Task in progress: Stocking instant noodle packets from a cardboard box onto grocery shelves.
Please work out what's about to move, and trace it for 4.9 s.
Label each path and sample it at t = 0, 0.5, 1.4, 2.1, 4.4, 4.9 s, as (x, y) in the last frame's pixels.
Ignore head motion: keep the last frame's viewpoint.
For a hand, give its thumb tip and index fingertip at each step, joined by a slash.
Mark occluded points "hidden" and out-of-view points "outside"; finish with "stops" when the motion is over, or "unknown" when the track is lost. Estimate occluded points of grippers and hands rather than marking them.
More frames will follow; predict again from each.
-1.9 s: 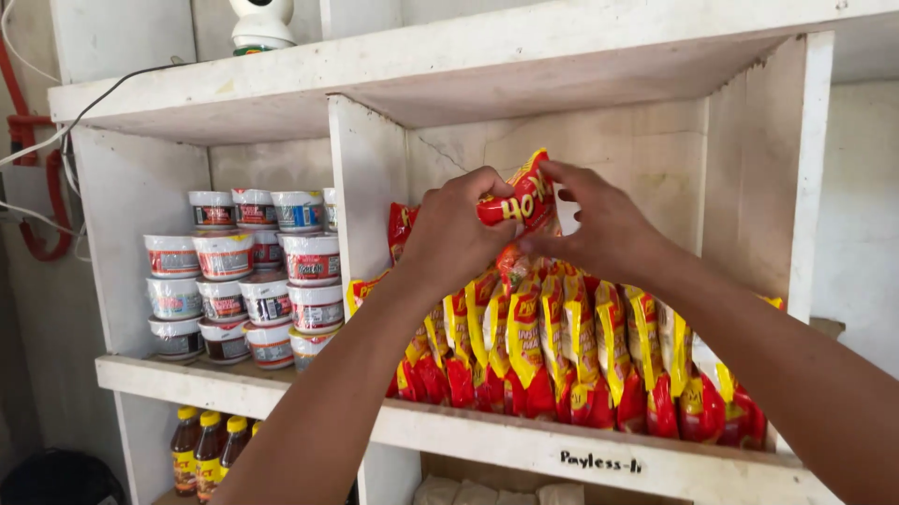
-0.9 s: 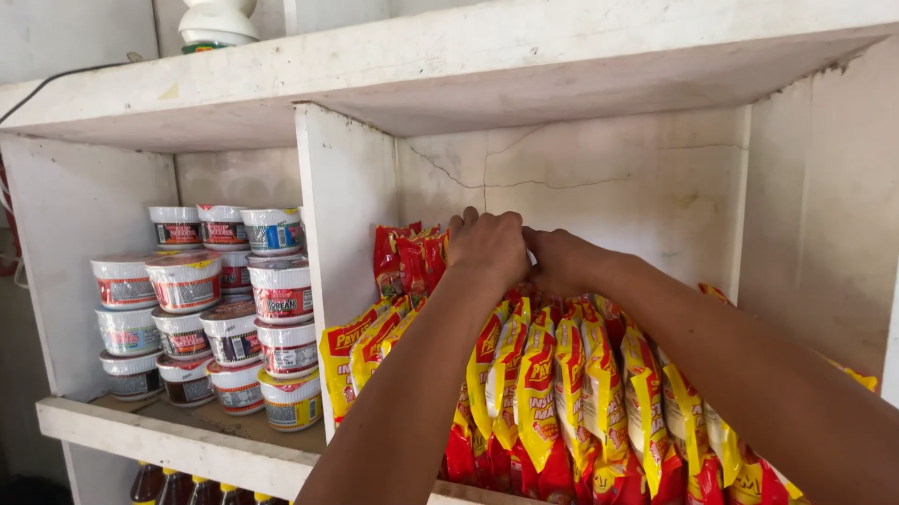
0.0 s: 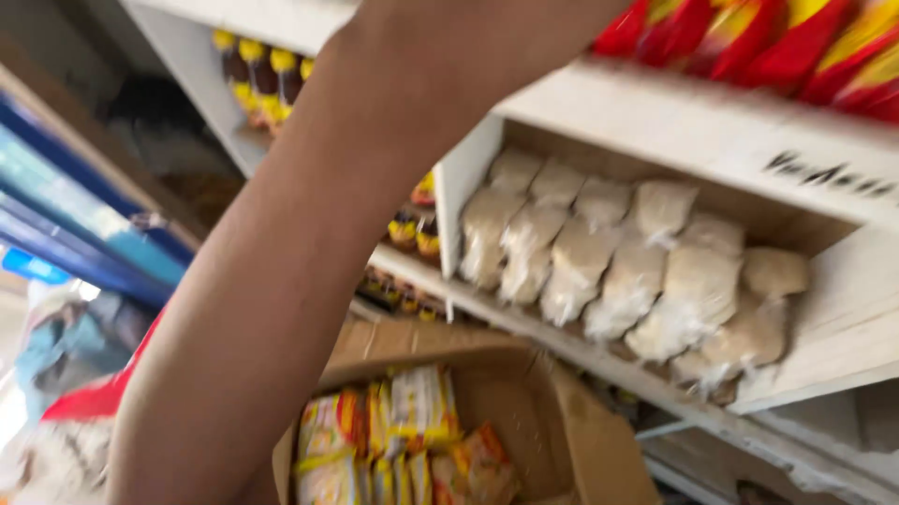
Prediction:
yellow instant mami noodle packet: hidden outside (415, 489) (415, 462) hidden (446, 478)
left hand: (532, 71)/(526, 35) (318, 450)/(312, 449) outside/(388, 457) (443, 503)/(445, 476) unknown
right hand: (859, 209)/(832, 176) (724, 453)/(691, 400) (435, 489)/(428, 465) outside outside unknown

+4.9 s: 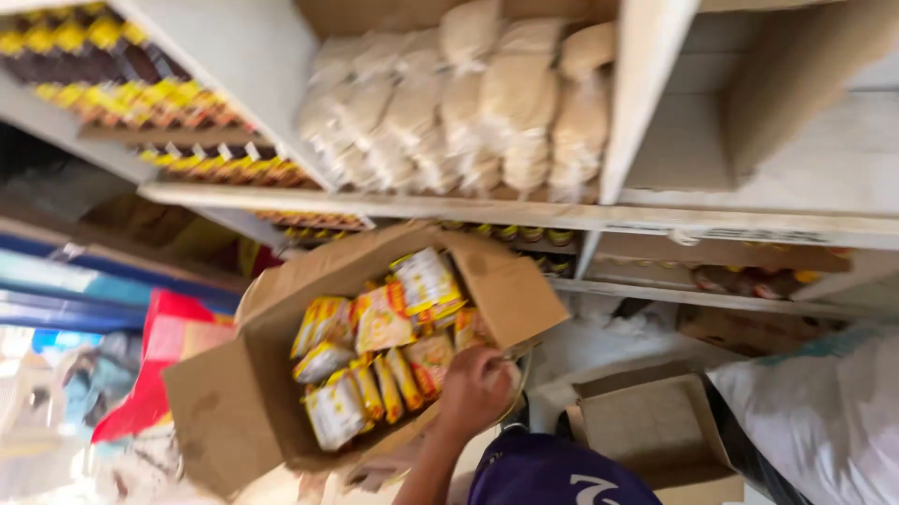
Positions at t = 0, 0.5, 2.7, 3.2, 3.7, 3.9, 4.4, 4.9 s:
red and blue Ho-Mi noodle packet: outside outside outside outside outside (737, 410) (664, 387) (638, 396)
left hand: (508, 371)/(501, 360) (425, 346)/(422, 330) unknown

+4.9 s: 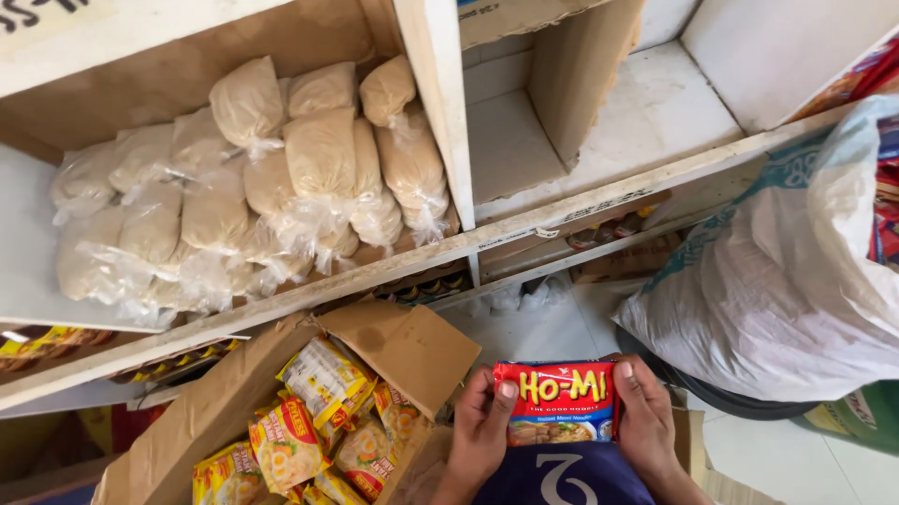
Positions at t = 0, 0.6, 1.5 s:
left hand: (511, 387)/(512, 399) (491, 384)/(502, 392) (475, 376)/(489, 379)
right hand: (620, 368)/(598, 374) (620, 359)/(595, 352) (607, 366)/(596, 374)

